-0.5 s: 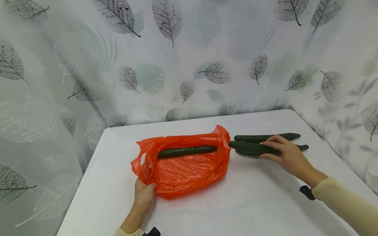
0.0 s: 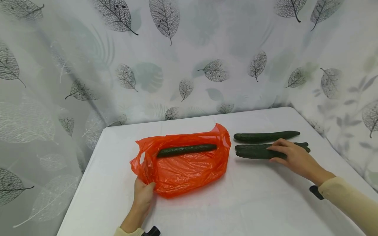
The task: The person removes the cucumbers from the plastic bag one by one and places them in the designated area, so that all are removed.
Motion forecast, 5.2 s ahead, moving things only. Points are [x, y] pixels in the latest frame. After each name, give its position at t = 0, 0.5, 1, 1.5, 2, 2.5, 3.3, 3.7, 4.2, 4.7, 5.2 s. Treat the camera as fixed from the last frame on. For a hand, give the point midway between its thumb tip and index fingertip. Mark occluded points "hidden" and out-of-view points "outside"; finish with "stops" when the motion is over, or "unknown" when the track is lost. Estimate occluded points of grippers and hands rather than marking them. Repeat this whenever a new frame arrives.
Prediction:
right hand: [271, 156] [276, 158] [273, 160] [273, 159] [264, 156] [240, 154] [190, 149] [179, 129] [175, 119] [175, 131] [178, 141]

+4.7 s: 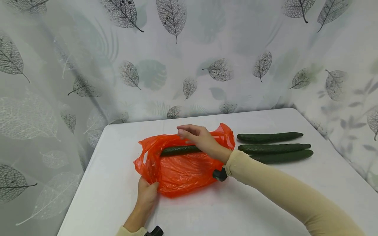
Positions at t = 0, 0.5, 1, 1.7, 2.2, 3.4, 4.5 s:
dark green cucumber: [189, 149] [189, 149] [184, 150] [188, 150] [188, 152] [190, 156] [185, 162]
right hand: [180, 131] [182, 140] [185, 144] [186, 149] [186, 153] [194, 158] [193, 163]

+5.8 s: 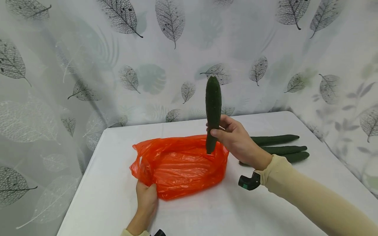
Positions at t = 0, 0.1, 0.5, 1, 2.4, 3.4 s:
dark green cucumber: [213, 113] [219, 110] [226, 110] [237, 118] [265, 154] [278, 168]
right hand: [212, 126] [216, 123] [225, 122] [237, 126] [268, 158] [281, 170]

